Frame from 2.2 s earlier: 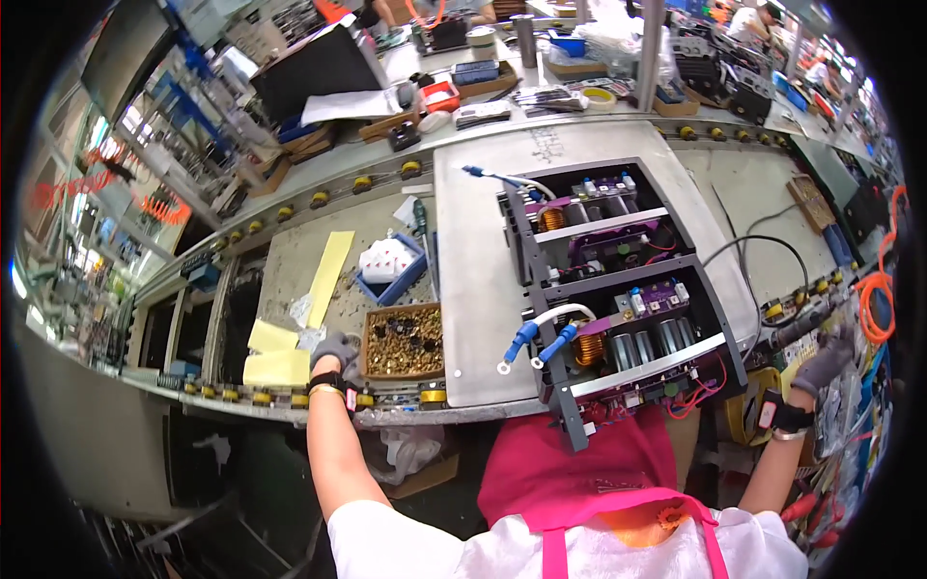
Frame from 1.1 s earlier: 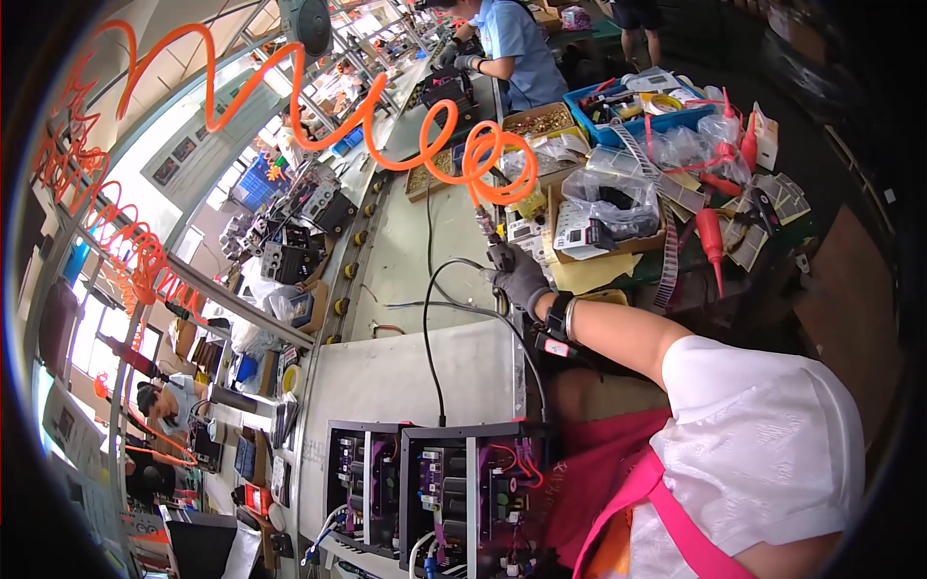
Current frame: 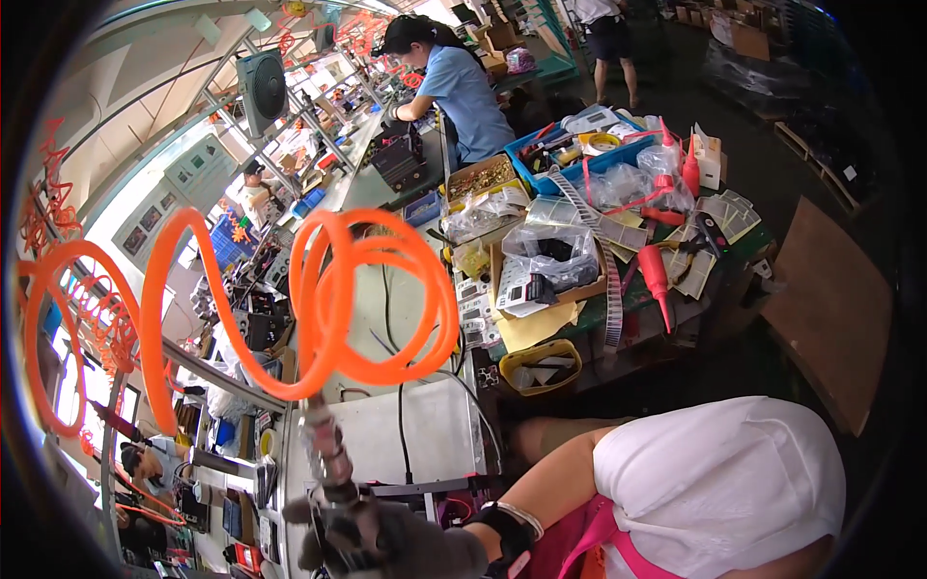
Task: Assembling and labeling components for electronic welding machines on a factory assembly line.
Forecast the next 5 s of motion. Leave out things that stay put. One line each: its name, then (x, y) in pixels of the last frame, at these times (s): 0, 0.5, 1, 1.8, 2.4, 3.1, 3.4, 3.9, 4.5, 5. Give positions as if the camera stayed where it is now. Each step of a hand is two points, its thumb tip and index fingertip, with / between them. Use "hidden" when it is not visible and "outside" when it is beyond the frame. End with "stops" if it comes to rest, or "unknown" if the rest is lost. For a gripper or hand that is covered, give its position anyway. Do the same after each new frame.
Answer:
gray pneumatic screwdriver: (345, 518) (361, 570) outside outside (330, 577) outside (369, 568) outside outside outside
orange coiled air hose: (362, 297) (351, 372) (345, 406) (368, 425) hidden hidden hidden hidden hidden outside
left hand: (407, 485)/(396, 469) (405, 483)/(392, 463) (397, 484)/(382, 461) (373, 573)/(349, 547) outside outside outside outside outside outside
right hand: (325, 557)/(296, 513) outside/(325, 577) outside outside outside outside outside outside outside outside

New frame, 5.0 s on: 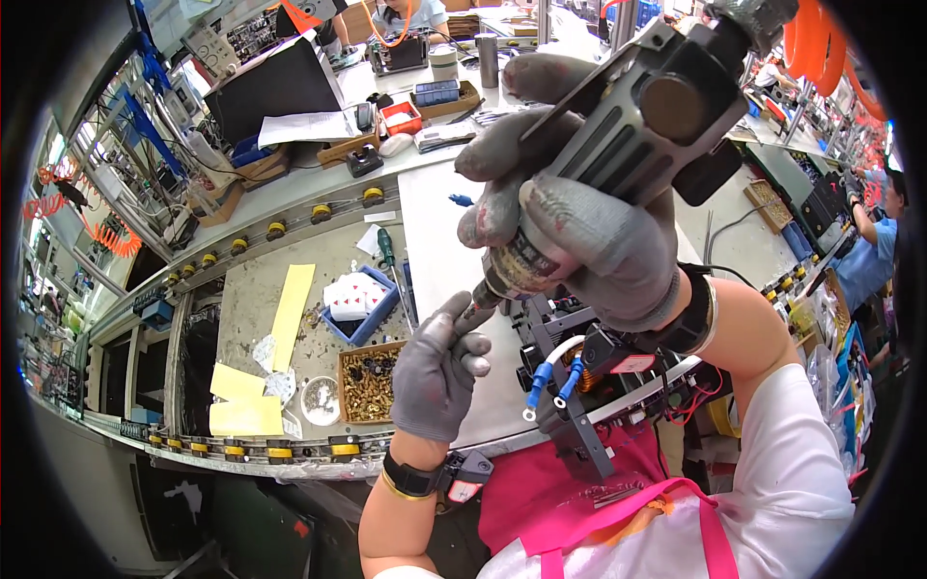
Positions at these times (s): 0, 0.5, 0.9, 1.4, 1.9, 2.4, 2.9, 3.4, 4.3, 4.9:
gray pneumatic screwdriver: (608, 166) (579, 170) (574, 177) (574, 99) (583, 140) (575, 152) (559, 152) (548, 158) (530, 162) (853, 319)
orange coiled air hose: (818, 41) (777, 30) (784, 37) (765, 12) (733, 53) (714, 55) hidden hidden (622, 17) hidden
left hand: (429, 307)/(459, 292) (436, 304)/(470, 318) (430, 293)/(468, 315) (537, 294)/(501, 239) (539, 282)/(520, 256) (542, 276)/(520, 254) (542, 280)/(526, 253) (535, 292)/(518, 267) (533, 284)/(516, 253) (411, 392)/(382, 357)
right hand: (545, 189)/(520, 60) (512, 207)/(494, 84) (509, 216)/(492, 97) (538, 101)/(528, 52) (540, 155)/(536, 136) (528, 172)/(522, 145) (512, 182)/(507, 150) (498, 192)/(500, 149) (497, 188)/(494, 151) unknown

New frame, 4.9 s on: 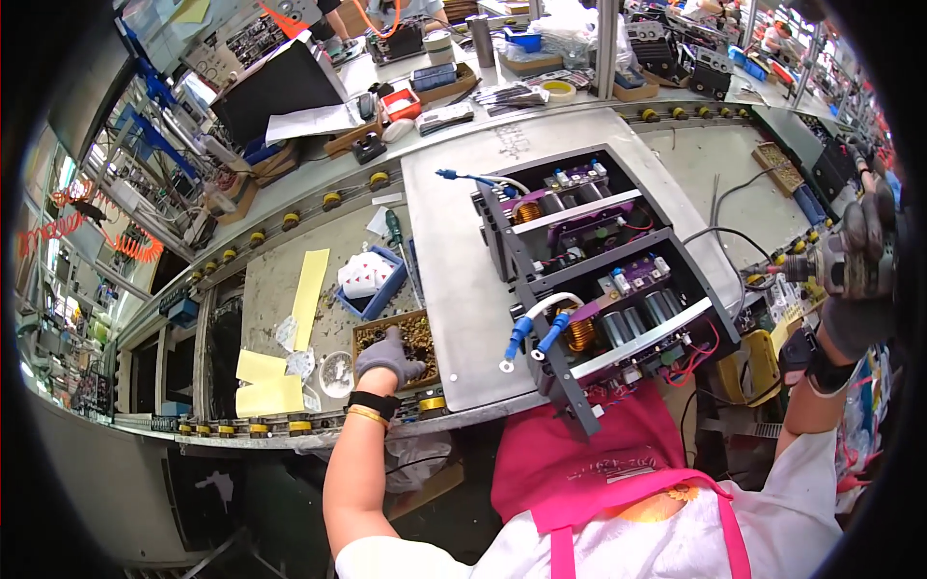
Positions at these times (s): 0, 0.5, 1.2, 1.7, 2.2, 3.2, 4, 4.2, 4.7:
gray pneumatic screwdriver: (847, 266) (862, 345) (831, 363) (828, 368) (820, 392) (848, 351) (795, 190) (771, 176) (718, 184)
orange coiled air hose: hidden hidden hidden hidden hidden hidden hidden (854, 139) (776, 96)
blue wire with ring terminal: (552, 333) (552, 333) (552, 333) (552, 333) (552, 333) (556, 334) (654, 280) (659, 292) (655, 302)
small brass screw: hidden hidden hidden hidden (625, 427) (725, 341) (728, 240) (725, 259) (693, 298)
left hand: (421, 368)/(392, 336) (373, 368)/(371, 359) (351, 354)/(359, 351) (353, 362)/(363, 353) (598, 422)/(615, 415) (482, 336)/(532, 334) (640, 293)/(625, 275) (639, 305)/(626, 289) (636, 308)/(625, 292)

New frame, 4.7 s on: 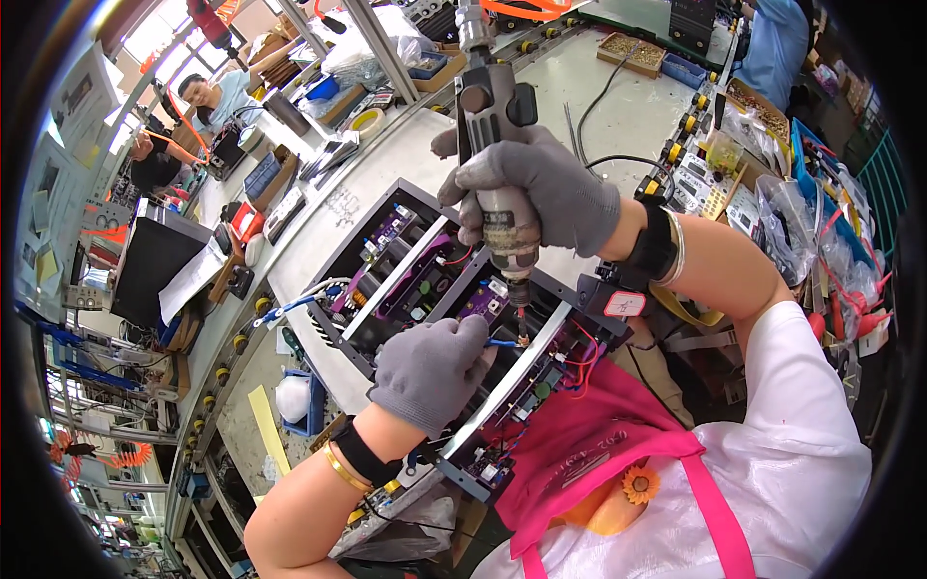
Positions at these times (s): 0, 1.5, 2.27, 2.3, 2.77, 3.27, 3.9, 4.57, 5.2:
gray pneumatic screwdriver: (501, 181) (398, 230) (592, 191) (598, 194) (612, 230) (657, 228) (687, 281) (721, 211) (484, 165)
orange coiled air hose: (529, 7) (328, 13) hidden hidden hidden hidden hidden outside outside
blue wire with ring terminal: (501, 343) hidden hidden hidden hidden (473, 307) stops
white wire with blue-sleeved ring terminal: (387, 414) (387, 414) hidden hidden hidden hidden hidden (438, 371) (470, 333)
small brass screw: hidden hidden hidden hidden hidden (430, 303) (428, 317) (453, 303) (469, 327)
left hand: (490, 352)/(465, 347) (460, 298)/(452, 296) (394, 293)/(415, 281) (393, 295)/(415, 282) (414, 286)/(449, 272) (403, 294)/(438, 292) (401, 306)/(440, 317) (443, 367)/(446, 357) (452, 348)/(450, 336)
right hand: (470, 170)/(445, 152) (395, 279)/(387, 232) (506, 233)/(452, 33) (511, 234)/(458, 31) (523, 283)/(480, 89) (595, 287)/(554, 68) (611, 336)/(613, 84) (743, 211)/(721, 12) (458, 164)/(432, 126)

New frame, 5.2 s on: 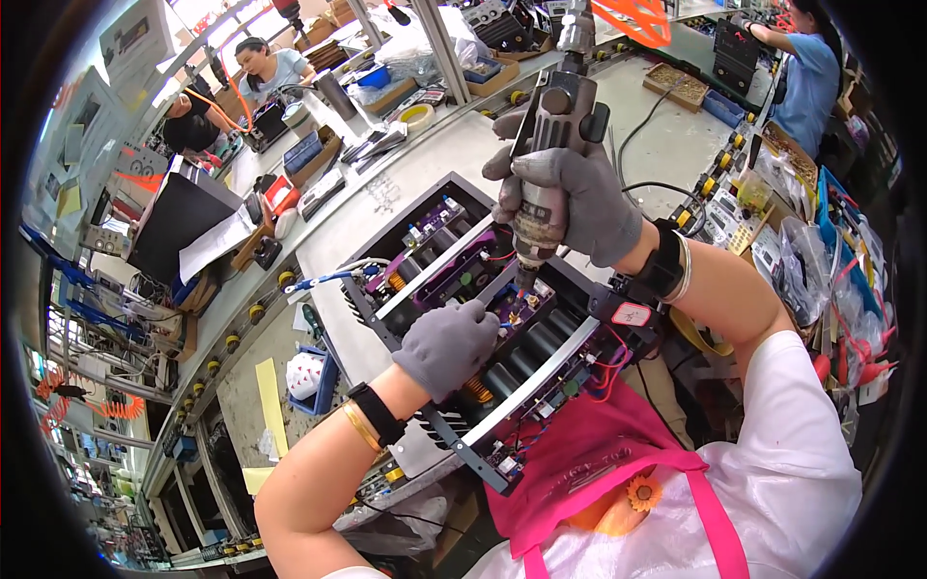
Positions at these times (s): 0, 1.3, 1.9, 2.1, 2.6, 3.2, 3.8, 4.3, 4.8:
gray pneumatic screwdriver: (550, 166) (479, 232) (469, 231) (465, 187) (445, 164) (425, 186) (493, 76) (471, 79) (442, 123)
orange coiled air hose: (634, 17) (538, 9) (483, 8) outside outside outside hidden outside outside
white wire with blue-sleeved ring terminal: (503, 329) (491, 318) (484, 319) (471, 337) stops
blue wire with ring terminal: (330, 278) (330, 278) (330, 278) (330, 278) (330, 278) (330, 278) (325, 253) (425, 220) (428, 219)
small brass screw: hidden hidden hidden hidden (396, 304) (380, 304) (352, 220) (423, 171) hidden
left hand: (483, 341)/(483, 329) (479, 319)/(468, 313) (479, 311)/(469, 306) (395, 311)/(409, 293) (367, 292)/(395, 290) (364, 296)/(396, 301) (305, 244)/(319, 240) (430, 220)/(420, 222) (429, 220)/(417, 219)
right hand: (529, 160)/(505, 123) (449, 277)/(428, 228) (444, 273)/(427, 234) (443, 230)/(414, 179) (403, 196)/(358, 98) (393, 222)/(341, 119) (471, 58)/outside (432, 95)/(428, 46) (405, 146)/(399, 108)

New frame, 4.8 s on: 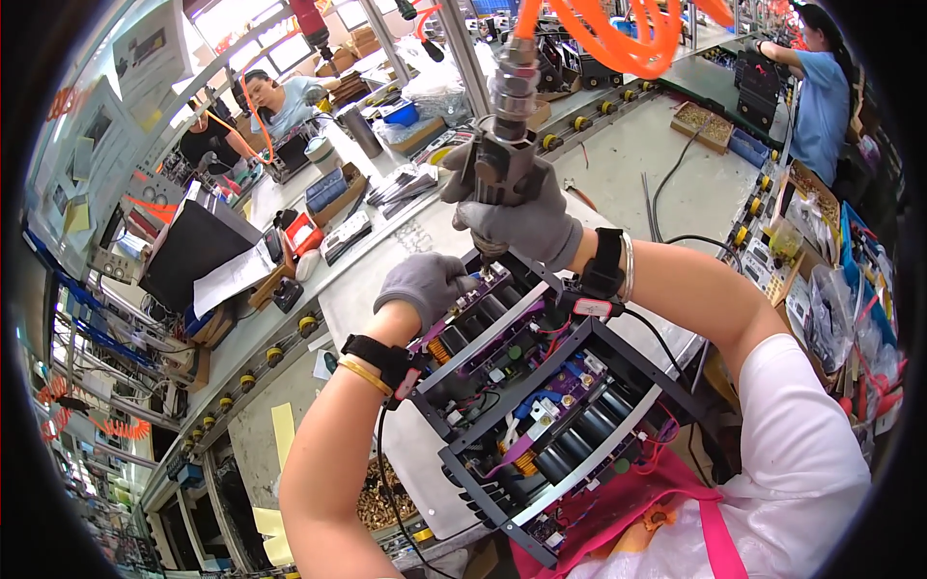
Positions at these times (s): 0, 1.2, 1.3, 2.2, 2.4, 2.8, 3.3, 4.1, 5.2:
gray pneumatic screwdriver: (500, 185) (453, 178) (452, 179) (452, 174) (485, 157) (557, 192) (602, 205) (580, 217) (508, 176)
orange coiled air hose: (616, 32) (469, 16) (465, 16) outside outside (792, 4) hidden hidden (664, 21)
white wire with blue-sleeved ring terminal: (375, 361) (375, 361) (375, 361) (375, 361) (375, 361) (375, 361) (375, 361) (375, 361) (454, 297)
small brass screw: hidden hidden hidden hidden hidden hidden (441, 324) (437, 339) (474, 271)
left hand: (472, 282)/(456, 279) (462, 274)/(448, 270) (463, 273)/(450, 268) (422, 296)/(423, 279) (416, 307)/(428, 300) (412, 308)/(434, 314) (408, 311)/(456, 323) (397, 328)/(434, 336) (456, 297)/(451, 298)
right hand: (459, 210)/(451, 164) (430, 204)/(431, 182) (431, 202)/(431, 181) (422, 190)/(418, 160) (445, 170)/(431, 103) (517, 205)/(478, 108) (554, 231)/(517, 113) (542, 237)/(505, 122) (464, 203)/(453, 151)

